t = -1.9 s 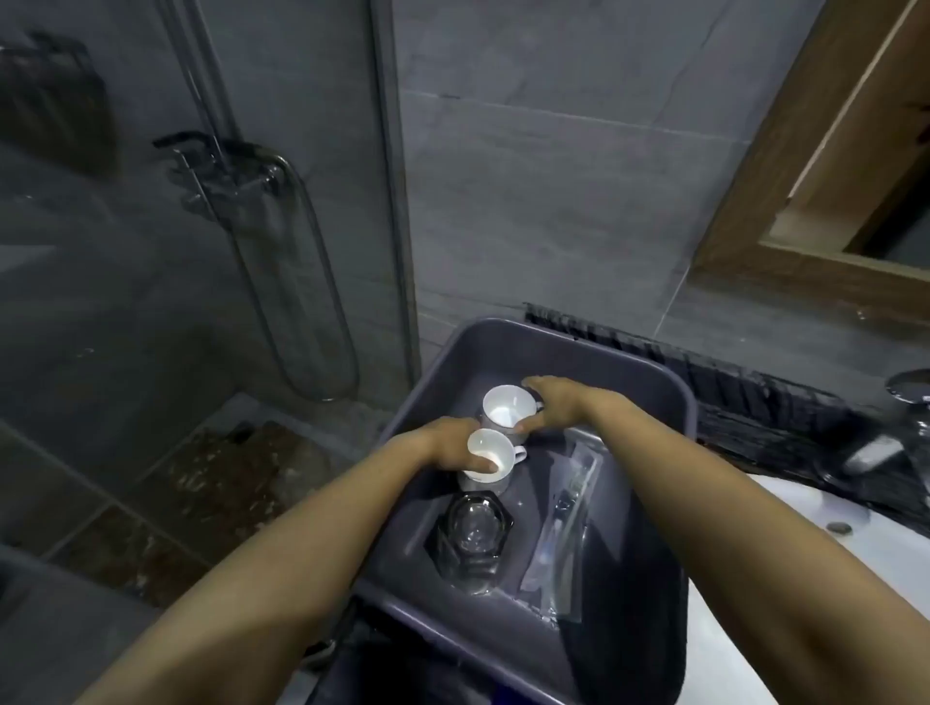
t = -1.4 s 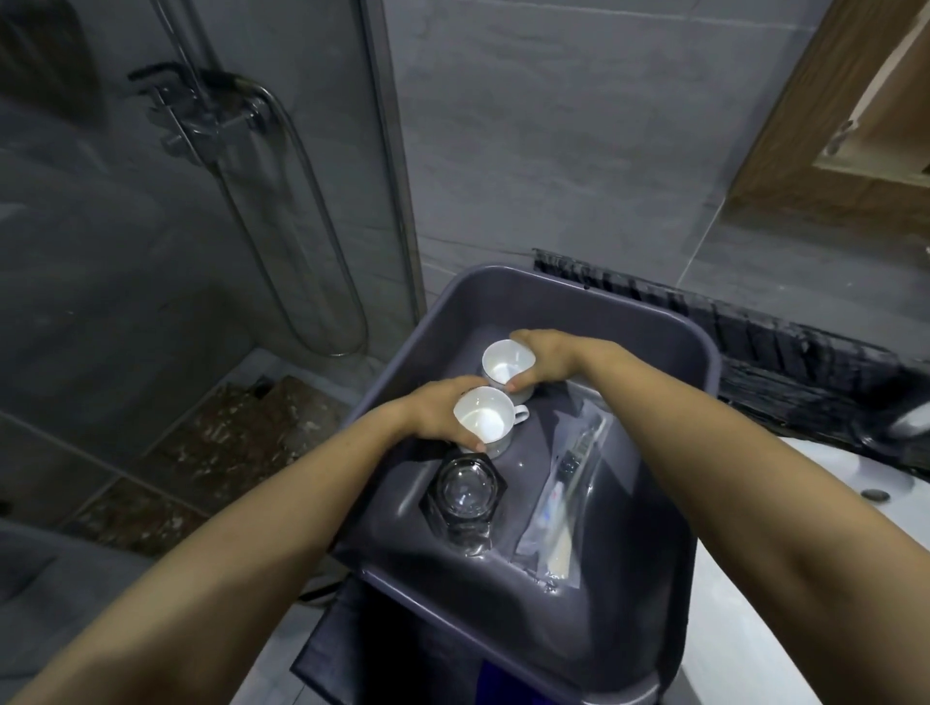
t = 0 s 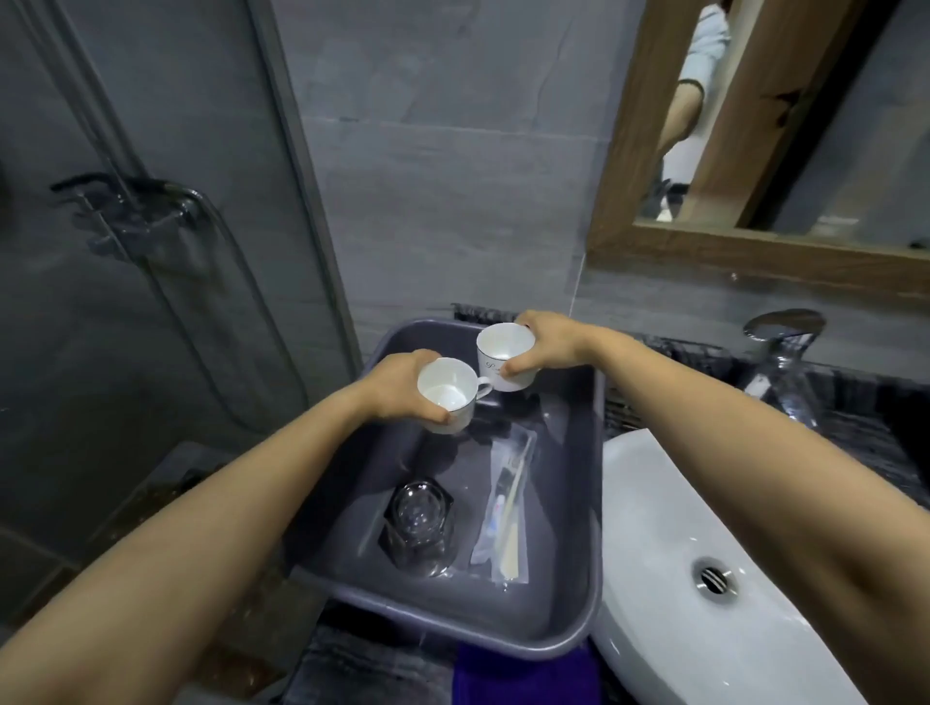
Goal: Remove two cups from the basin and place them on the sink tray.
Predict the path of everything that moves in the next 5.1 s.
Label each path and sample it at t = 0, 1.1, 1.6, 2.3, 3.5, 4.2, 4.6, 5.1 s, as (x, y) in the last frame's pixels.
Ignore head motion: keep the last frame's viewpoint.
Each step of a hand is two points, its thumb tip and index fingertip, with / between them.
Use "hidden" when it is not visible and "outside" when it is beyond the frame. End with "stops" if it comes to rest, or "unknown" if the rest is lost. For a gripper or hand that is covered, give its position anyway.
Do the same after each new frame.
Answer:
white ceramic cup: (448, 394) outside outside outside outside outside outside outside
white ceramic cup: (506, 355) outside outside outside outside outside outside outside
left hand: (451, 420)/(447, 373) outside outside outside outside outside outside outside
right hand: (502, 371)/(512, 344) outside outside outside outside outside outside outside

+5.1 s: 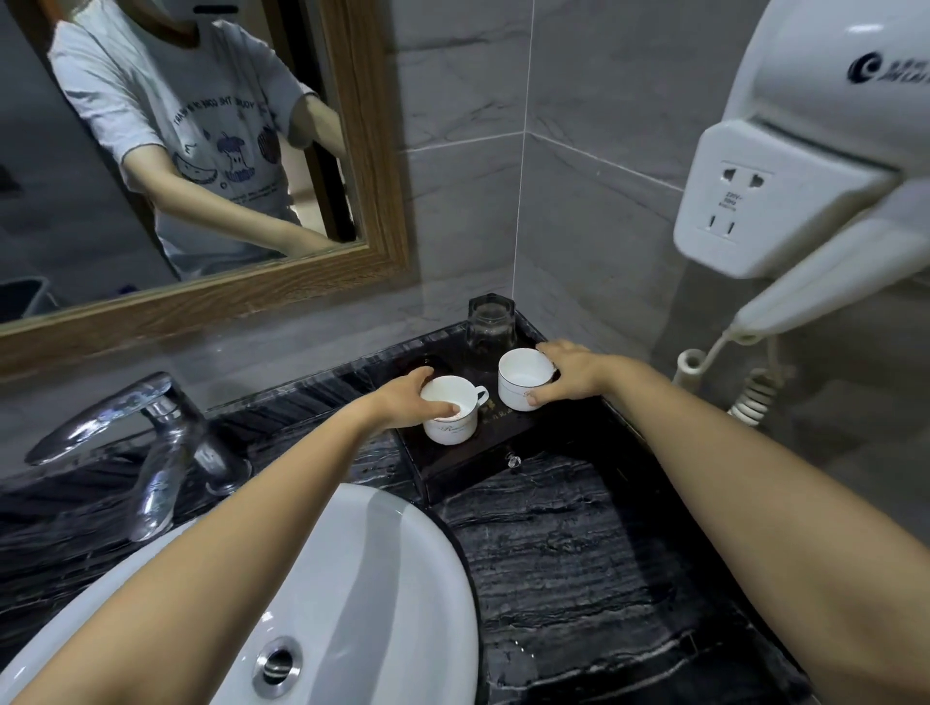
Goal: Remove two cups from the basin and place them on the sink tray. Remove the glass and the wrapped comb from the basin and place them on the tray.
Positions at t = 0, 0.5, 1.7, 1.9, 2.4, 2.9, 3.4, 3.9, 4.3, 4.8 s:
left hand: (457, 409)/(431, 368) (422, 433)/(394, 395) outside outside outside outside outside outside outside outside
right hand: (529, 398)/(537, 344) (498, 456)/(520, 396) outside outside outside outside outside outside outside outside

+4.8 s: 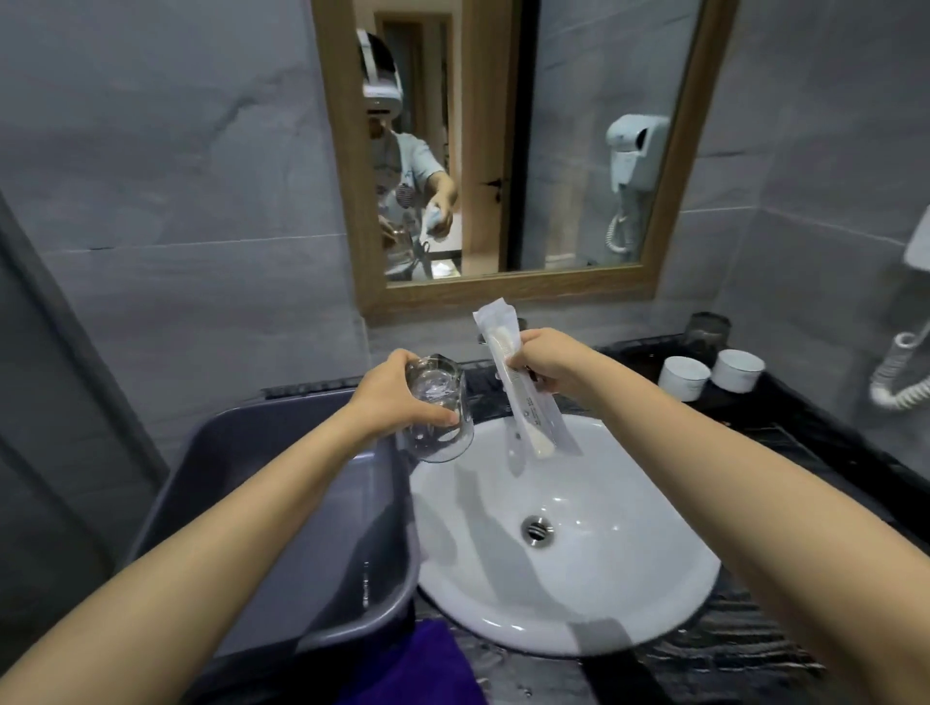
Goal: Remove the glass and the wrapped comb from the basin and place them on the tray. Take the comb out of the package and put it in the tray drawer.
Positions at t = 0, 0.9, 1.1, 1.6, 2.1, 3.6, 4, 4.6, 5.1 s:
faceted clear glass: (439, 407) (667, 391) (652, 357) (650, 333) stops
wrapped comb: (519, 381) (772, 402) (763, 380) (743, 365) (744, 368) (740, 310) (727, 326) (698, 342) (680, 362)
wrapped toothbrush: (546, 403) (801, 427) (790, 401) (766, 382) (768, 382) (759, 305) (745, 328) (713, 348) (694, 368)
left hand: (462, 421)/(428, 370) (698, 396)/(652, 356) (677, 361)/(638, 329) (670, 337)/(636, 312) (672, 346)/(643, 318) (728, 320)/(734, 324) (726, 344)/(719, 341) (692, 363)/(689, 361) (676, 385)/(669, 380)
right hand: (519, 365)/(507, 360) (759, 388)/(745, 386) (750, 369)/(748, 367) (737, 353)/(738, 359) (735, 357)/(731, 362) (730, 305)/(731, 300) (713, 317)/(715, 316) (729, 422)/(741, 420) (724, 425)/(728, 435)

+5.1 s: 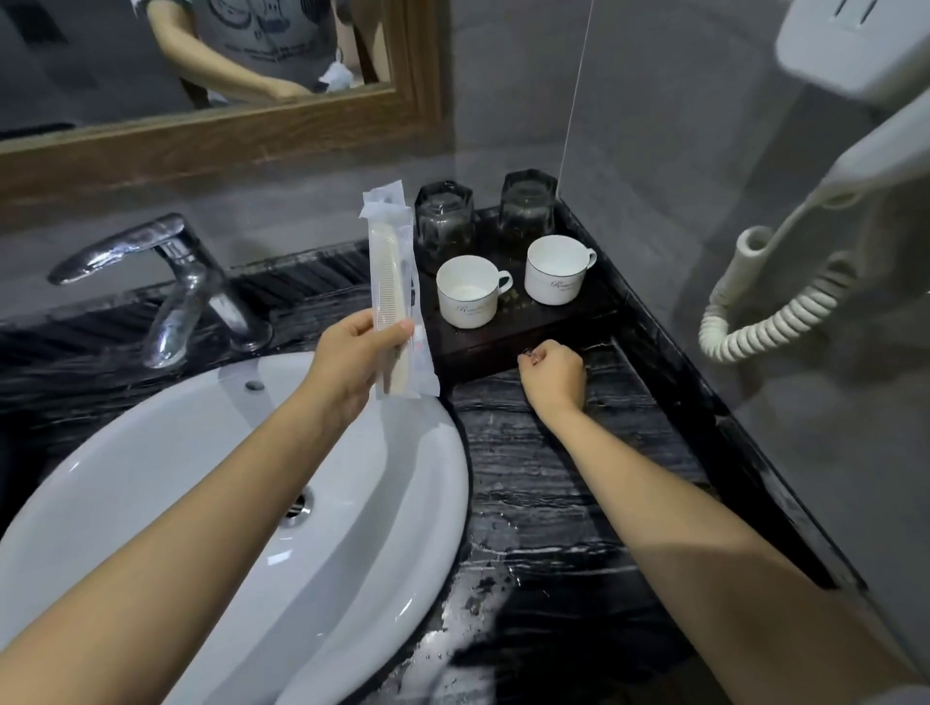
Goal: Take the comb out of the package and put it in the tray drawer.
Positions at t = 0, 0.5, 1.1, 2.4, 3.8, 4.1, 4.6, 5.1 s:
wrapped comb: (391, 295) (420, 306) (478, 366) (528, 399) (506, 396) (504, 394) (501, 398) (535, 392)
wrapped toothbrush: (416, 302) (445, 318) (497, 363) (576, 387) (575, 382) (570, 375) (570, 374) (559, 347)
dark tray drawer with knob: (523, 349) (542, 365) (571, 396) (559, 401) stops
left hand: (411, 324)/(410, 312) (438, 333)/(438, 321) (492, 393)/(493, 383) (573, 434)/(551, 411) (515, 408)/(524, 396) (512, 405)/(521, 393) (511, 408)/(525, 400) (535, 403)/(551, 386)
right hand: (527, 354)/(534, 366) (550, 394)/(558, 406) (580, 452)/(593, 469) (584, 396)/(581, 396) (584, 385)/(587, 379) (558, 393)/(581, 379) (574, 399)/(584, 379) (555, 320)/(537, 296)

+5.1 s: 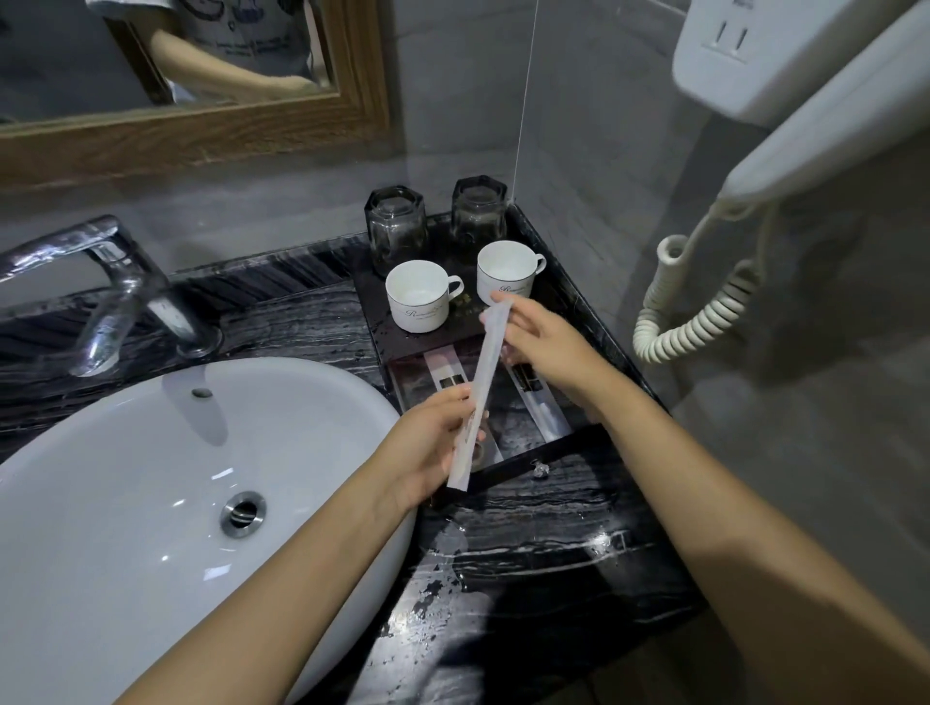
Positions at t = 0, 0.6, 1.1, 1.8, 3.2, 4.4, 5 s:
wrapped comb: (480, 395) (499, 409) (510, 415) (496, 395) stops
left hand: (479, 407)/(494, 389) (494, 409)/(500, 407) (504, 414)/(496, 411) (487, 408)/(474, 385) (486, 425)/(472, 371) (508, 417)/(511, 371) (514, 422)/(516, 373)
right hand: (500, 324)/(482, 300) (477, 335)/(477, 305) (521, 392)/(516, 396) (522, 373)/(505, 373) (487, 399)/(481, 361) (530, 375)/(531, 357) (537, 391)/(524, 371)

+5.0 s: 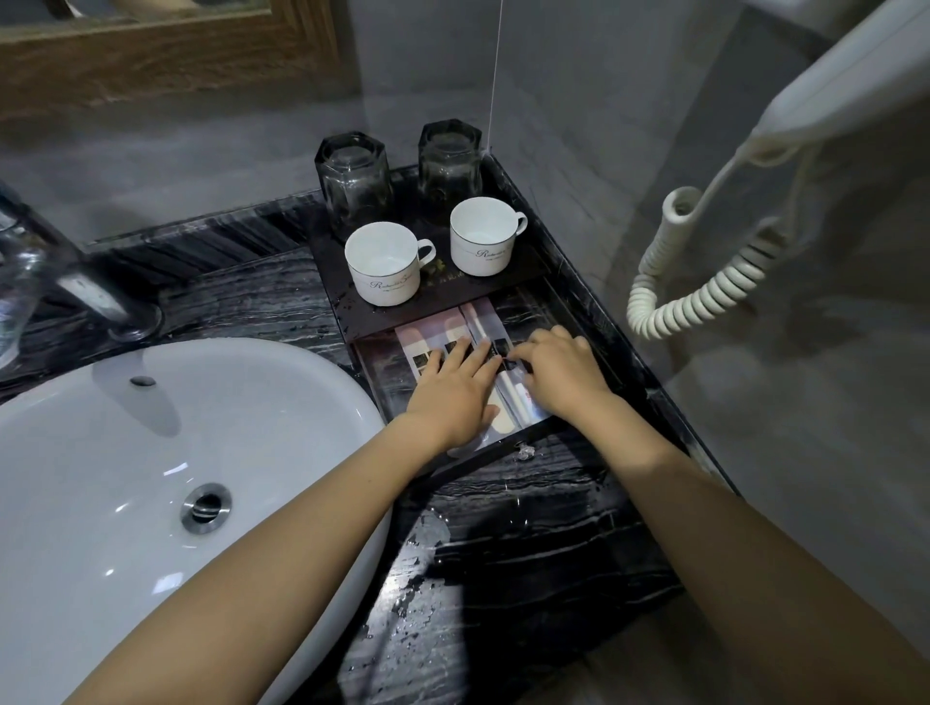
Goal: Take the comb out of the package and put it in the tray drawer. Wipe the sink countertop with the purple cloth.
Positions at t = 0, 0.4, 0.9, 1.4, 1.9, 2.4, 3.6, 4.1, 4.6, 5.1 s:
dark tray drawer with knob: (490, 378) (490, 378) (490, 378) (495, 378) (473, 339) (460, 323) (446, 336) stops
left hand: (496, 400)/(497, 346) (492, 402)/(494, 356) (441, 388)/(438, 344) (384, 346)/(363, 299) (391, 350)/(361, 300) (391, 350)/(360, 301) (274, 559)/(272, 488) outside outside outside
right hand: (520, 366)/(505, 344) (509, 408)/(514, 357) (538, 390)/(545, 390) (513, 432)/(525, 440) (477, 363)/(489, 372) (456, 330)/(471, 333) (371, 540)/(416, 469) outside outside outside

